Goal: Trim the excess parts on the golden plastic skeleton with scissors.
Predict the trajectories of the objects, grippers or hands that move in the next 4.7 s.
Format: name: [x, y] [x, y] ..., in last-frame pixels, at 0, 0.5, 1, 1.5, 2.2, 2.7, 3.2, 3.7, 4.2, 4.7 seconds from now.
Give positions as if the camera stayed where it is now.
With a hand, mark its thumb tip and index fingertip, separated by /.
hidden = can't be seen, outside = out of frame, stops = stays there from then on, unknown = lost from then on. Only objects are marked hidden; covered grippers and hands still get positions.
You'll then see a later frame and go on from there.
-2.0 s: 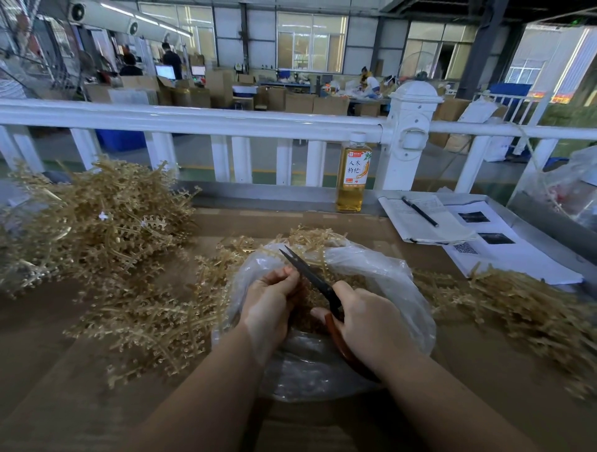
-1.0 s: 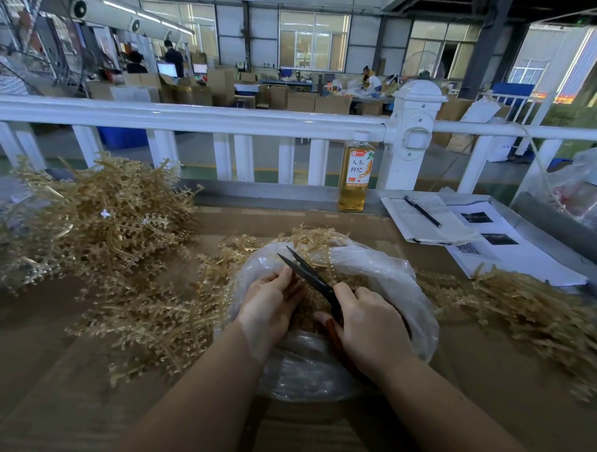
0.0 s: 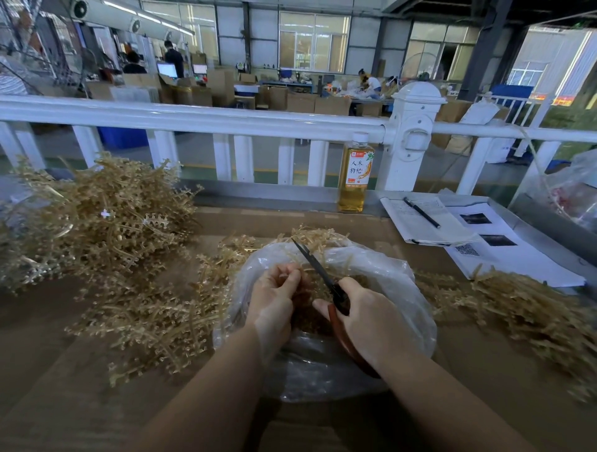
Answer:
scissors with red-brown handles: [339, 298] [338, 298] [333, 302] [331, 301] [330, 300] [329, 300] [328, 300] [330, 301] [340, 289] [344, 286]
golden plastic skeleton sprig: [304, 282] [306, 281] [301, 285] [301, 285] [302, 284] [301, 283] [301, 284] [301, 284] [288, 266] [291, 252]
left hand: [298, 271]/[300, 269] [303, 272]/[300, 272] [293, 269]/[296, 264] [298, 271]/[304, 266] [297, 269]/[302, 272] [296, 268]/[303, 266] [295, 268]/[296, 266] [295, 268]/[294, 268] [278, 254]/[280, 253] [280, 244]/[282, 240]
right hand: [314, 295]/[329, 288] [314, 296]/[330, 294] [308, 307]/[324, 297] [306, 301]/[322, 296] [305, 300]/[323, 294] [303, 299]/[324, 297] [304, 300]/[322, 295] [304, 298]/[323, 295] [313, 289]/[331, 291] [316, 286]/[332, 289]

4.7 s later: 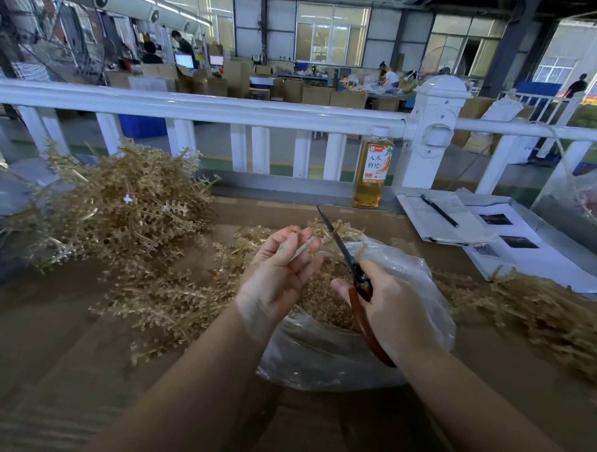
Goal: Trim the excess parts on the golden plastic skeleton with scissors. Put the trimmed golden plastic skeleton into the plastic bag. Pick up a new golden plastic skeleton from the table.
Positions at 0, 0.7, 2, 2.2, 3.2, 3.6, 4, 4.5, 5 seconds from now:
golden plastic skeleton sprig: [310, 244] [315, 245] [338, 229] [337, 229] hidden hidden hidden hidden hidden
golden plastic skeleton sprig: hidden hidden hidden hidden [252, 235] [254, 237] [254, 235] [290, 215] [315, 244]
left hand: [298, 235]/[301, 231] [323, 248]/[315, 233] [333, 241]/[331, 239] [326, 237]/[326, 237] [286, 238]/[281, 234] [255, 248]/[255, 248] [256, 253]/[260, 246] [287, 216]/[286, 227] [314, 248]/[311, 250]
right hand: [333, 279]/[348, 283] [330, 278]/[345, 281] [339, 270]/[352, 273] [338, 273]/[351, 270] [331, 284]/[347, 276] stops

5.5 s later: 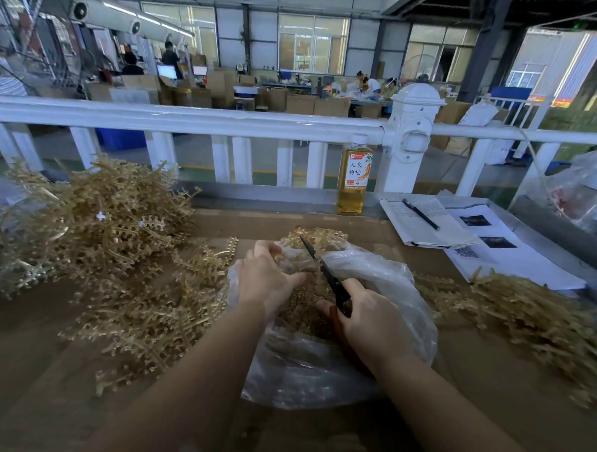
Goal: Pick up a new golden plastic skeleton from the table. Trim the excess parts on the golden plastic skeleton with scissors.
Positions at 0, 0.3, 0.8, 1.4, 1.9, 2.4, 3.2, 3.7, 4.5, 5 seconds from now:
scissors with red-brown handles: [340, 295] [343, 296] [349, 294] [351, 293] [353, 295] [350, 296] [354, 291] [364, 284] [369, 280] [369, 280]
golden plastic skeleton sprig: [303, 263] [309, 268] [305, 272] [302, 279] [301, 277] [301, 271] [306, 270] [315, 272] [325, 261] [324, 260]
left hand: [309, 270]/[282, 249] [310, 268]/[301, 264] [303, 292]/[269, 248] [300, 273]/[301, 278] [301, 269]/[310, 274] [305, 272]/[289, 272] [305, 277]/[306, 269] [306, 293]/[317, 271] [314, 284]/[323, 264] [312, 280]/[323, 262]
right hand: [317, 295]/[333, 285] [320, 296]/[336, 288] [328, 293]/[341, 286] [332, 291]/[344, 286] [332, 293]/[343, 287] [324, 297]/[341, 295] [330, 292]/[342, 293] [347, 280]/[350, 286] [356, 275]/[360, 283] [354, 275]/[355, 278]

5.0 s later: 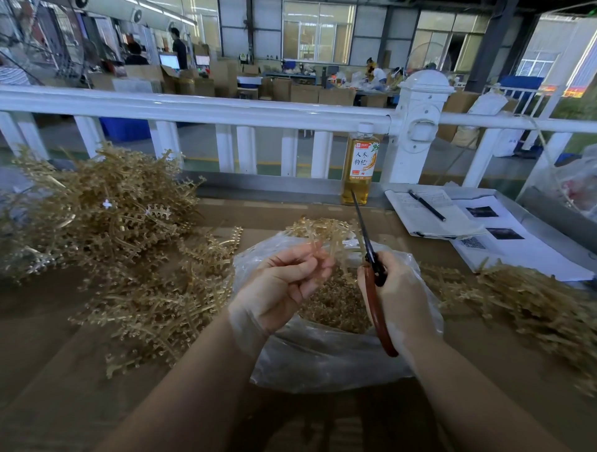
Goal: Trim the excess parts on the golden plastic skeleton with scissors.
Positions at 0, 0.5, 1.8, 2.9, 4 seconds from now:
scissors with red-brown handles: [375, 268] [374, 267] [341, 285] [340, 290] [339, 295]
golden plastic skeleton sprig: [330, 248] [318, 244] [308, 253] [301, 245] [305, 249]
left hand: [317, 267]/[328, 250] [311, 248]/[311, 243] [300, 258]/[298, 248] [295, 258]/[271, 244] [298, 267]/[275, 251]
right hand: [360, 263]/[360, 267] [360, 260]/[359, 262] [317, 284]/[335, 294] [315, 293]/[334, 296] [316, 297]/[331, 293]

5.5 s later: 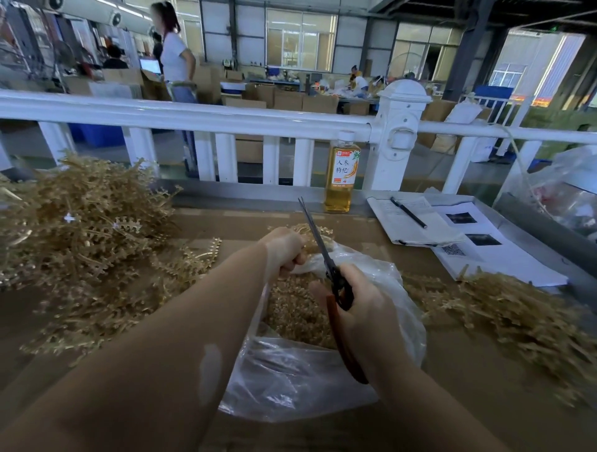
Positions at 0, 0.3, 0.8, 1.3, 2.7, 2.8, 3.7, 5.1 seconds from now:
scissors with red-brown handles: [340, 285] [337, 290] [326, 305] [328, 306] [336, 299] [338, 298] [341, 298] [347, 282]
golden plastic skeleton sprig: [309, 240] [296, 240] hidden hidden hidden hidden hidden hidden
golden plastic skeleton sprig: [202, 257] [202, 257] [202, 257] [207, 259] [250, 209] [279, 237] [292, 261] [300, 274]
left hand: [299, 240]/[308, 249] [266, 236]/[269, 249] [212, 278]/[209, 267] [216, 270]/[203, 259] [239, 207]/[236, 214] [270, 230]/[267, 236] [306, 274]/[293, 277] [306, 276]/[305, 272]
right hand: [311, 283]/[323, 290] [308, 288]/[320, 294] [308, 307]/[318, 297] [305, 306]/[319, 301] [309, 299]/[326, 300] [312, 296]/[330, 300] [315, 296]/[329, 297] [320, 290]/[326, 269]

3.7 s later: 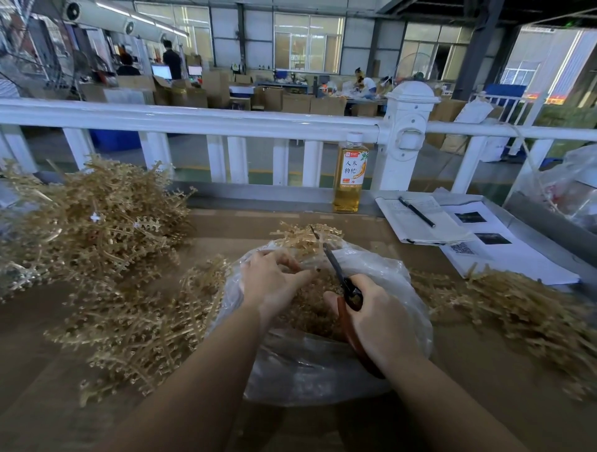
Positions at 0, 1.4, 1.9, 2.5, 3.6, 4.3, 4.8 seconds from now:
scissors with red-brown handles: [350, 293] [356, 277] [345, 273] [360, 271] [333, 293] [329, 300] [329, 301]
golden plastic skeleton sprig: [303, 256] [311, 269] [319, 267] [306, 263] [295, 266] [297, 287] [299, 283]
left hand: [316, 270]/[304, 273] [317, 272]/[316, 267] [310, 239]/[331, 258] [314, 257]/[303, 260] [291, 261]/[286, 250] [301, 271]/[299, 263] [302, 275]/[302, 270]
right hand: [324, 290]/[338, 292] [330, 284]/[336, 264] [318, 278]/[318, 263] [335, 265]/[337, 267] [308, 289]/[329, 300] [307, 300]/[324, 296] [306, 301]/[321, 296]

